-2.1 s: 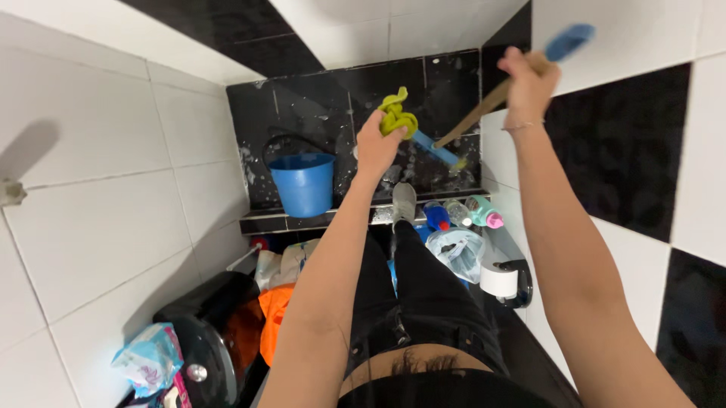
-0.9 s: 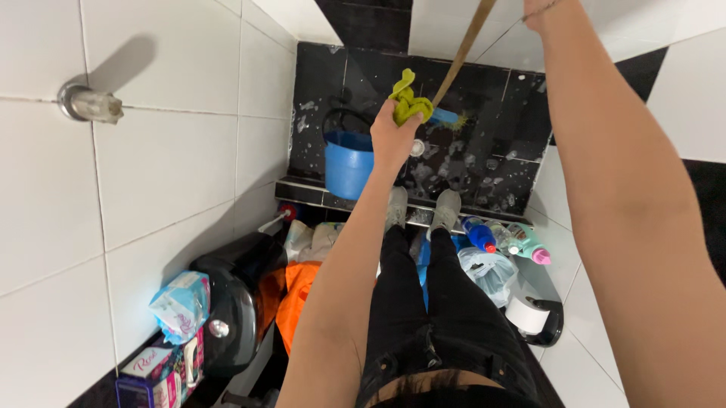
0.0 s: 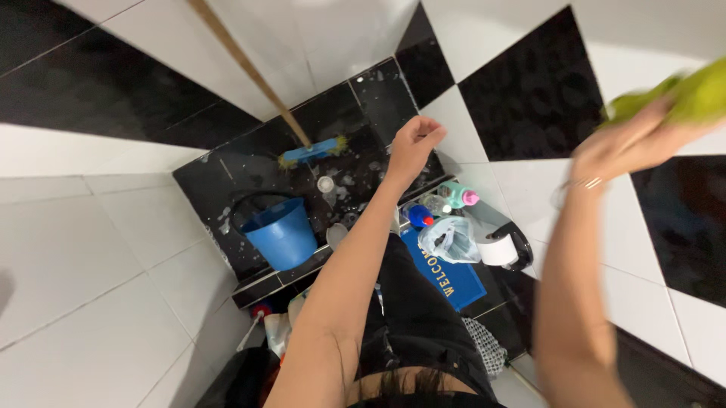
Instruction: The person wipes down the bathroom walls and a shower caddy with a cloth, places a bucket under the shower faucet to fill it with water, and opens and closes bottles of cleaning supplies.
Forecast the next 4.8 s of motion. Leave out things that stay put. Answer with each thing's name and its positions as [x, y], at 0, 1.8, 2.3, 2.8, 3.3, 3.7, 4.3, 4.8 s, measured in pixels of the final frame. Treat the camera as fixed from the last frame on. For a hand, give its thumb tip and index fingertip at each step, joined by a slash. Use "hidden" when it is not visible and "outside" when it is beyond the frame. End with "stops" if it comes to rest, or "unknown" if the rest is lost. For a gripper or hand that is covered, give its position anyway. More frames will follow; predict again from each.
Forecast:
yellow-green cloth: [675, 96] hidden [466, 145] [455, 129] [446, 116] [445, 135] [451, 113] [448, 129]
left hand: [440, 130]/[437, 129] [418, 121]/[418, 123] [397, 156]/[399, 156] [393, 153]/[395, 152] [399, 159]/[401, 159] [390, 166]/[393, 166] [399, 157]/[403, 157] [388, 159]/[393, 159]

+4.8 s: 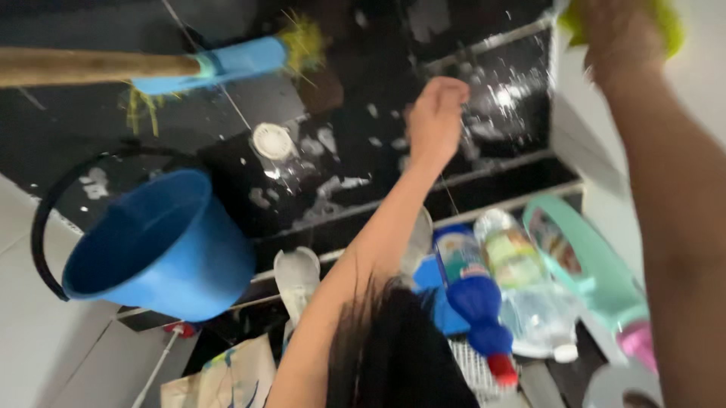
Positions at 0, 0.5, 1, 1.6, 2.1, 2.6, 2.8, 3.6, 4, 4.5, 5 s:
yellow-green cloth: [624, 23] [690, 285] hidden hidden hidden hidden hidden hidden outside outside outside
left hand: [455, 97]/[467, 96] [602, 248]/[626, 247] unknown
right hand: [598, 62]/[606, 45] [676, 264]/[661, 265] unknown

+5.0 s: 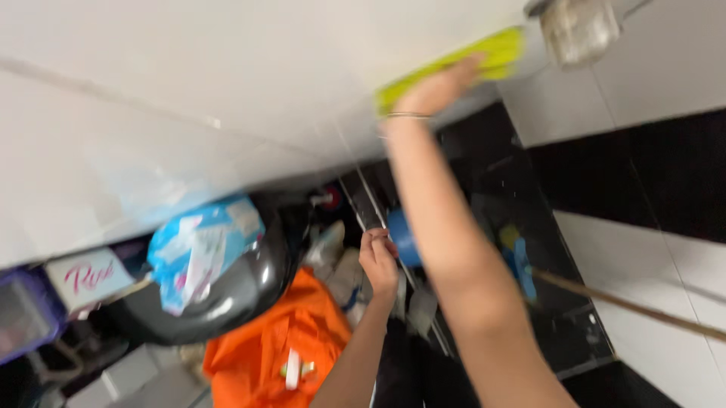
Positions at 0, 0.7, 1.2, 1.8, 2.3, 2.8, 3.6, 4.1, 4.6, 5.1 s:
yellow-green cloth: [454, 68] [418, 129] [403, 138] [430, 113] [499, 76] [402, 161] [474, 166] [468, 146] [415, 177] [452, 163]
left hand: [376, 234]/[388, 232] [362, 210]/[371, 206] [359, 197]/[369, 193] [386, 193]/[396, 191] [384, 187]/[394, 186] [382, 182]/[390, 182] [386, 205]/[387, 207] [384, 209]/[385, 208] [389, 214]/[391, 214] [390, 211]/[393, 212]
right hand: [478, 66]/[466, 49] [438, 129]/[427, 108] [365, 160]/[388, 147] [425, 125]/[447, 115] [508, 68]/[541, 50] [424, 155]/[410, 149] [486, 156]/[468, 140] [475, 145]/[476, 134] [428, 165]/[411, 153] [468, 156]/[452, 141]

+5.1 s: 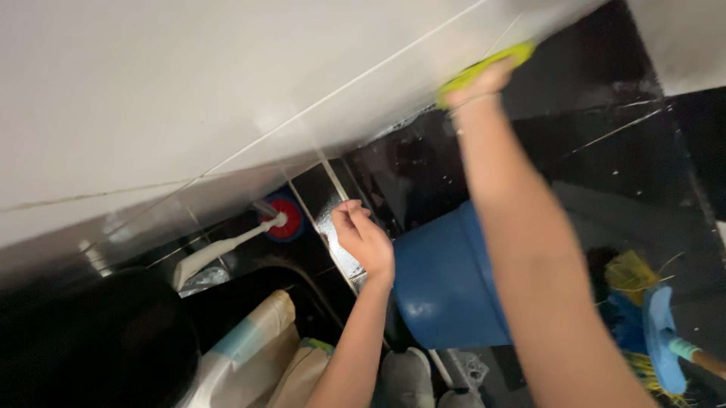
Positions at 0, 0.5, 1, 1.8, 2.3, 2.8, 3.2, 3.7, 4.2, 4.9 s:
yellow-green cloth: [485, 70] [531, 51] [594, 125] outside outside outside outside hidden hidden hidden
left hand: [353, 207]/[360, 207] [353, 229]/[367, 233] [434, 250]/[448, 256] outside outside outside outside unknown
right hand: [525, 44]/[485, 14] [576, 17]/[537, 1] [667, 120]/[631, 81] outside outside outside unknown

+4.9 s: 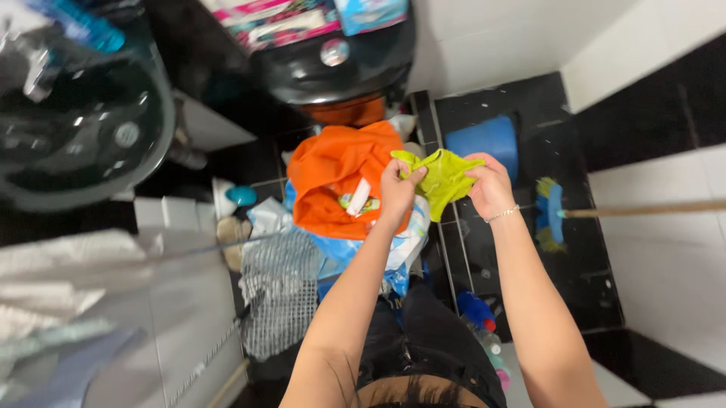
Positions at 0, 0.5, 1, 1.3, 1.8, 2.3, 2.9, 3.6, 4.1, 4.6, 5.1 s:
yellow-green cloth: [442, 178] [379, 157] [401, 166] [454, 168] [601, 275] [670, 374] outside outside outside outside outside
left hand: [424, 169]/[409, 174] [358, 154]/[345, 159] [393, 175]/[375, 140] [439, 156]/[440, 147] [594, 269]/[603, 241] [688, 368]/[704, 367] outside outside outside unknown
right hand: [469, 170]/[466, 159] [409, 150]/[402, 139] [400, 166]/[401, 137] [463, 178]/[469, 143] [648, 271]/[641, 264] [695, 388]/[675, 376] outside outside outside unknown

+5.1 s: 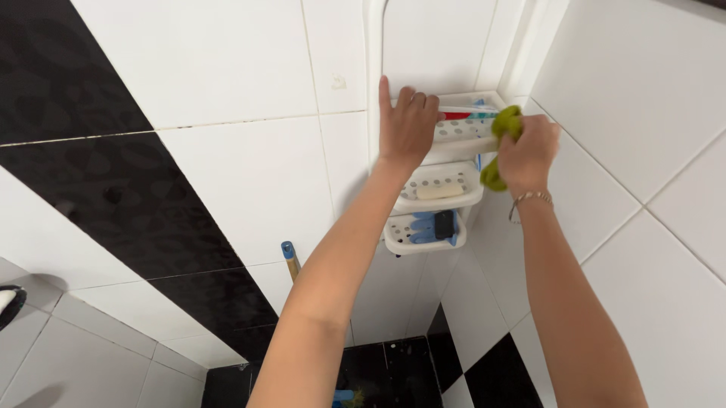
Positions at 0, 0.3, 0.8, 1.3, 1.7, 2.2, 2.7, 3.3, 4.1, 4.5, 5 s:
yellow-green cloth: [501, 145] [441, 151] [426, 142] [425, 127] [474, 130] [466, 94] [422, 10] [384, 65] [433, 176] [447, 181] [479, 248]
red, white and blue toothpaste tube: [459, 112] [437, 78] [403, 52] [395, 54] [438, 99] [426, 104] stops
left hand: [438, 117]/[427, 115] [409, 100]/[402, 95] [379, 87]/[379, 85] [376, 82]/[377, 82] [414, 99]/[410, 96] [408, 99]/[402, 77] [386, 115]/[374, 76] [396, 110]/[372, 78] [418, 204]/[388, 184] [420, 214]/[392, 191] [417, 217]/[386, 193]
right hand: [506, 139]/[509, 129] [463, 152]/[456, 131] [430, 122]/[425, 111] [436, 109]/[432, 100] [479, 124]/[478, 128] [476, 79]/[477, 69] [429, 12]/outside [403, 45]/[398, 50] [446, 178]/[436, 170] [451, 163]/[447, 158] [501, 238]/[492, 223]

